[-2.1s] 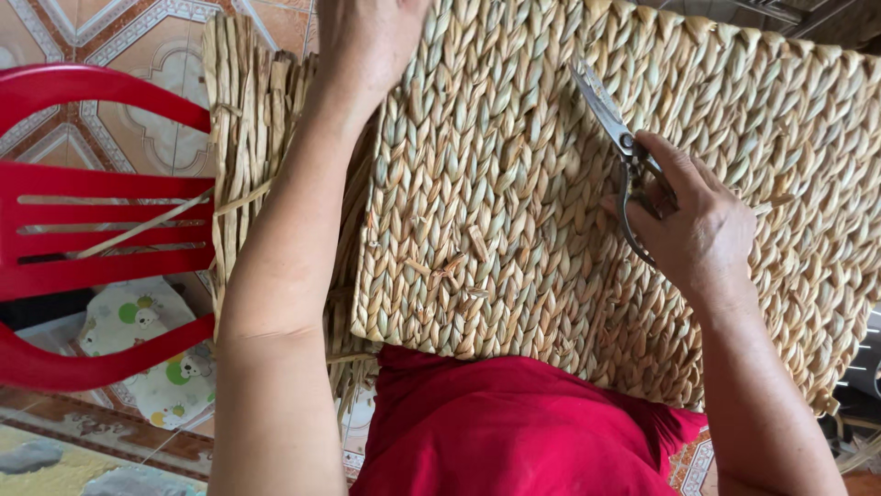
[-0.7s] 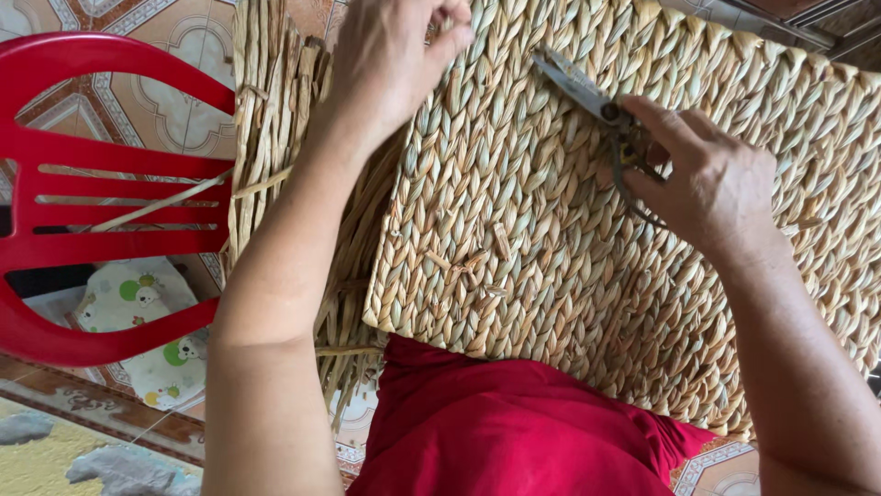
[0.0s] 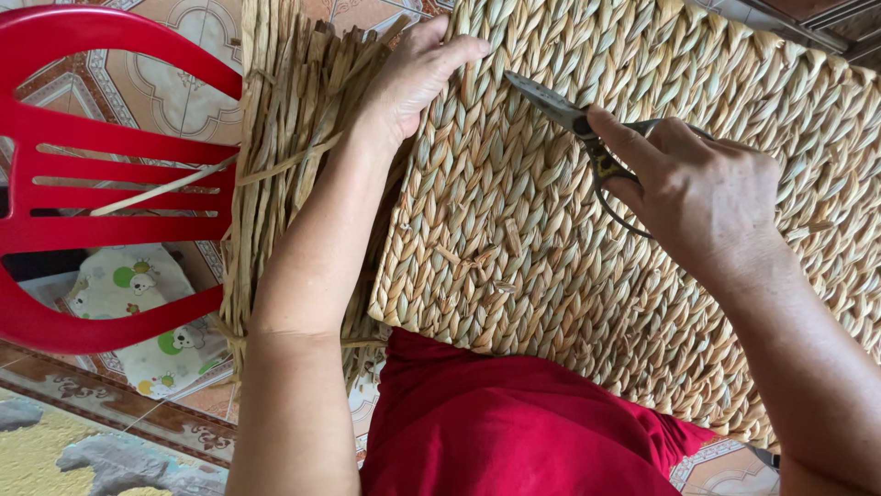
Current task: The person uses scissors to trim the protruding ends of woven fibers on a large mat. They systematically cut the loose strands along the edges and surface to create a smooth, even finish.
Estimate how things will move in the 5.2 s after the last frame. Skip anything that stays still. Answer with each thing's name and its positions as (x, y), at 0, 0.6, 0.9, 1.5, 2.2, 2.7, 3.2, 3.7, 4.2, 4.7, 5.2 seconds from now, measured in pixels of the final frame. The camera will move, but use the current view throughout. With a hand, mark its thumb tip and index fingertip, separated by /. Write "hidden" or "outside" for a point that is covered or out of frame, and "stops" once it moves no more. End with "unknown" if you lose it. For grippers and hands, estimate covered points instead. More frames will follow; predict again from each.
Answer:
metal scissors: (585, 127) (563, 125) (572, 148) (530, 149) (562, 201) (528, 241) (516, 248) (528, 200) (543, 195) (582, 232) (543, 237)
large woven fiber mat: (644, 193) (645, 192) (642, 196) (594, 181) stops
left hand: (486, 53)/(478, 52) (500, 65)/outside (485, 56)/(465, 13) (469, 94)/(463, 89) (450, 218)/(442, 191) (448, 210)/(438, 195) (419, 180)/(411, 181) (431, 171)/(420, 178) (395, 157)/(388, 159) (395, 189)/(387, 189) (402, 190)/(392, 177)
right hand: (606, 188)/(594, 120) (584, 184)/(570, 118) (590, 197)/(589, 140) (551, 202)/(549, 140) (576, 245)/(576, 190) (550, 283)/(540, 231) (540, 285)/(524, 238) (552, 246)/(542, 186) (556, 236)/(554, 185) (594, 276)/(594, 223) (571, 280)/(555, 227)

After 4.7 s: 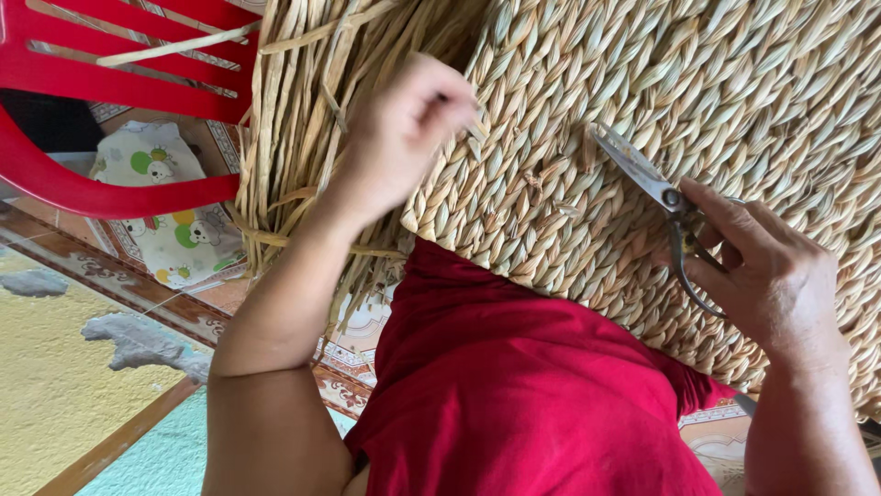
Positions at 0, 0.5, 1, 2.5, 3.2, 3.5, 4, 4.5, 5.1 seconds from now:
metal scissors: (672, 200) (624, 197) (624, 219) (629, 273) (660, 279) (724, 271) (726, 264) (683, 265) (733, 238)
short tan fiber offcut: (588, 149) (588, 149) (588, 149) (588, 149) (607, 144) (510, 282) stops
left hand: (474, 106)/(465, 104) (476, 112)/(470, 92) (483, 197)/(491, 179) (558, 219)/(545, 213) (585, 195)/(584, 192) (572, 141)/(570, 145) (642, 186)/(651, 169) (664, 180)/(660, 177) (662, 106)/(643, 111)
right hand: (671, 252)/(691, 191) (643, 251)/(645, 187) (639, 269)/(642, 208) (647, 319)/(642, 257) (676, 318)/(678, 273) (729, 317)/(745, 266) (718, 313)/(750, 259) (690, 321)/(702, 262) (701, 284)/(753, 231)

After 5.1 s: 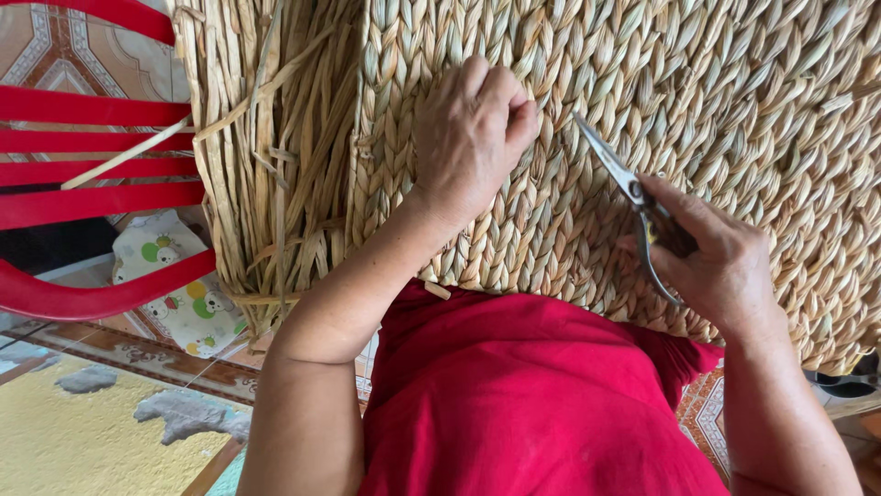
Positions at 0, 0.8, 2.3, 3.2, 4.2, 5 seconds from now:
metal scissors: (636, 190) (611, 139) (616, 151) (602, 162) stops
left hand: (527, 94)/(508, 105) (520, 107)/(512, 97) (517, 132)/(506, 137) (518, 120)/(516, 112) (518, 60)/(500, 70) (520, 65)/(501, 74)
right hand: (626, 241)/(649, 178) (612, 202)/(620, 134) (614, 215)/(624, 143) (611, 225)/(611, 157) stops

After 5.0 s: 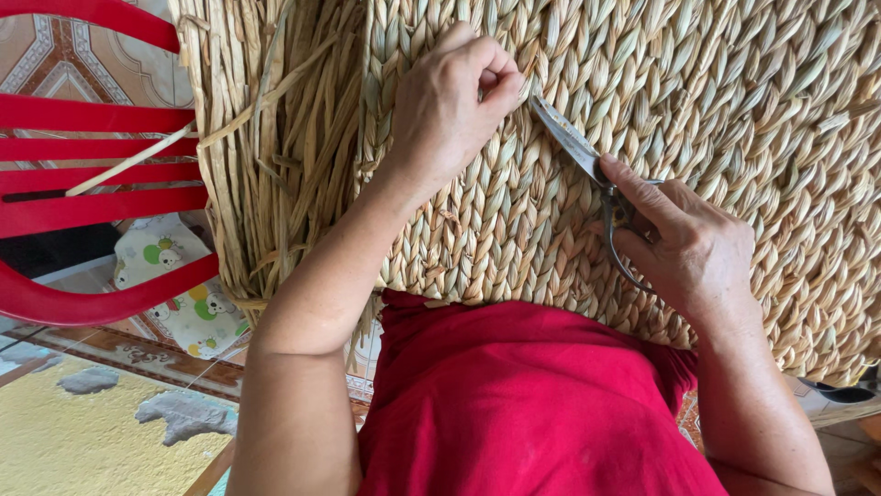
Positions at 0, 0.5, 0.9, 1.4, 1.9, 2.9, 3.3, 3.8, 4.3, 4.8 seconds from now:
left hand: (517, 75)/(498, 84) (516, 89)/(501, 87) (518, 52)/(502, 64) (511, 68)/(501, 76) (518, 90)/(506, 95) (511, 80)/(503, 86) (510, 98)/(504, 100) (513, 111)/(499, 98) (509, 97)/(498, 103) (518, 91)/(511, 78)

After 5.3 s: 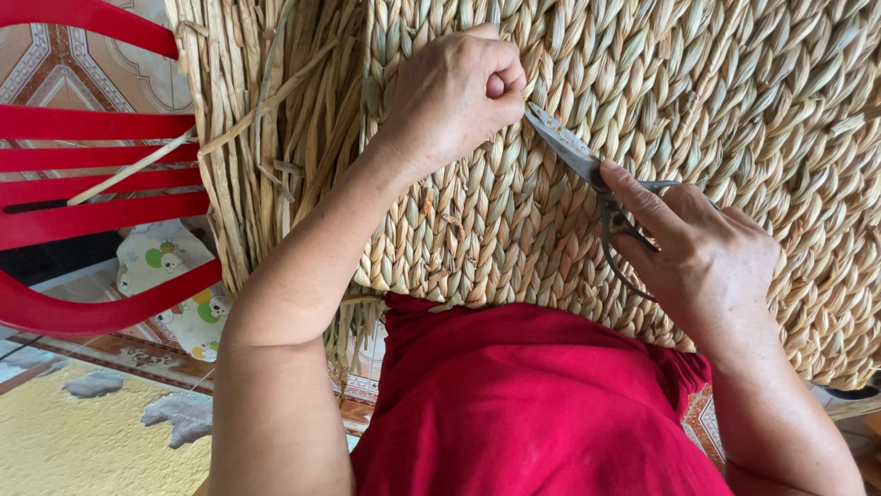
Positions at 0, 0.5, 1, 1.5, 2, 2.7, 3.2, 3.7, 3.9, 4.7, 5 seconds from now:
metal scissors: (600, 176) (592, 176) (599, 171) (595, 170) (598, 169) (607, 173) (648, 178) stops
left hand: (509, 94)/(500, 100) (510, 91)/(502, 97) (510, 93)/(502, 98) (508, 89)/(501, 97) (514, 91)/(504, 85) (514, 95)/(505, 97) (513, 96)/(504, 99) (515, 101)/(509, 96) (513, 100)/(508, 93) (520, 100)/(507, 29) (514, 93)/(509, 44)
right hand: (613, 243)/(612, 176) (596, 242)/(610, 175) (606, 241)/(614, 170) (608, 231)/(613, 169) (610, 238)/(609, 169) (618, 238)/(620, 172) (665, 232)/(692, 176) (537, 112)/(555, 102) (532, 109)/(554, 97) (535, 121)/(544, 112) (540, 148)/(543, 138)

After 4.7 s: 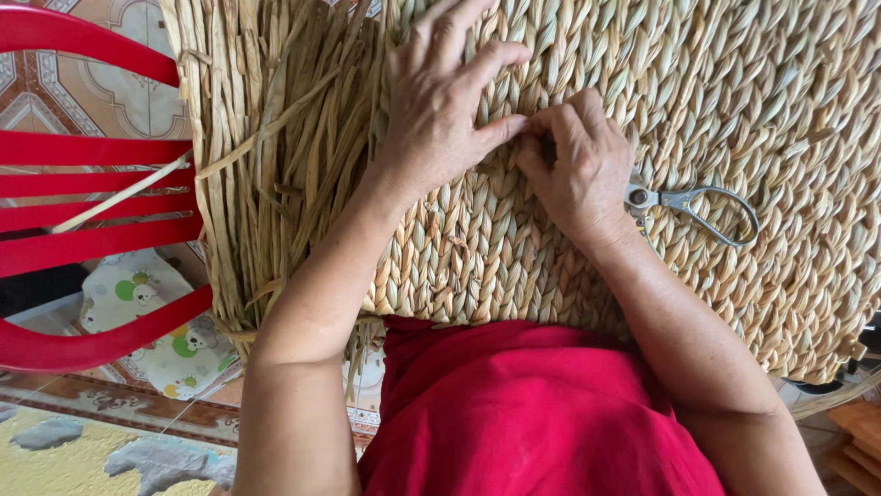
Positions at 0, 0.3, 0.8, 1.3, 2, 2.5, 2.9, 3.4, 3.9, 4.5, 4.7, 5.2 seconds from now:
metal scissors: (639, 197) (639, 197) (639, 199) (636, 200) (639, 194) (640, 203) (594, 172) (627, 183) (589, 181) (592, 196) (624, 183) (606, 96)
large woven fiber mat: (630, 132) (630, 132) (630, 132) (630, 132) (630, 132) (630, 132) (630, 132) (630, 132) (644, 135) (648, 135) (656, 128) (656, 128)
left hand: (522, 116)/(512, 50) (516, 110)/(514, 63) (498, 142)/(505, 124) (493, 151)/(502, 125) (525, 144)/(510, 143) (514, 149)/(501, 157) (512, 139)/(499, 142) (440, 58)/(391, 9) outside outside (488, 46)/(467, 7) (528, 17)/(507, 20)
right hand: (536, 136)/(546, 128) (542, 162)/(546, 153) (667, 224)/(683, 201) (691, 238)/(696, 200) (656, 265)/(684, 206) (661, 260)/(673, 197) (623, 225)/(624, 163) (632, 240)/(646, 179) (595, 236)/(591, 183) (599, 259)/(600, 204) (626, 237)/(639, 177) (616, 162)/(626, 86)

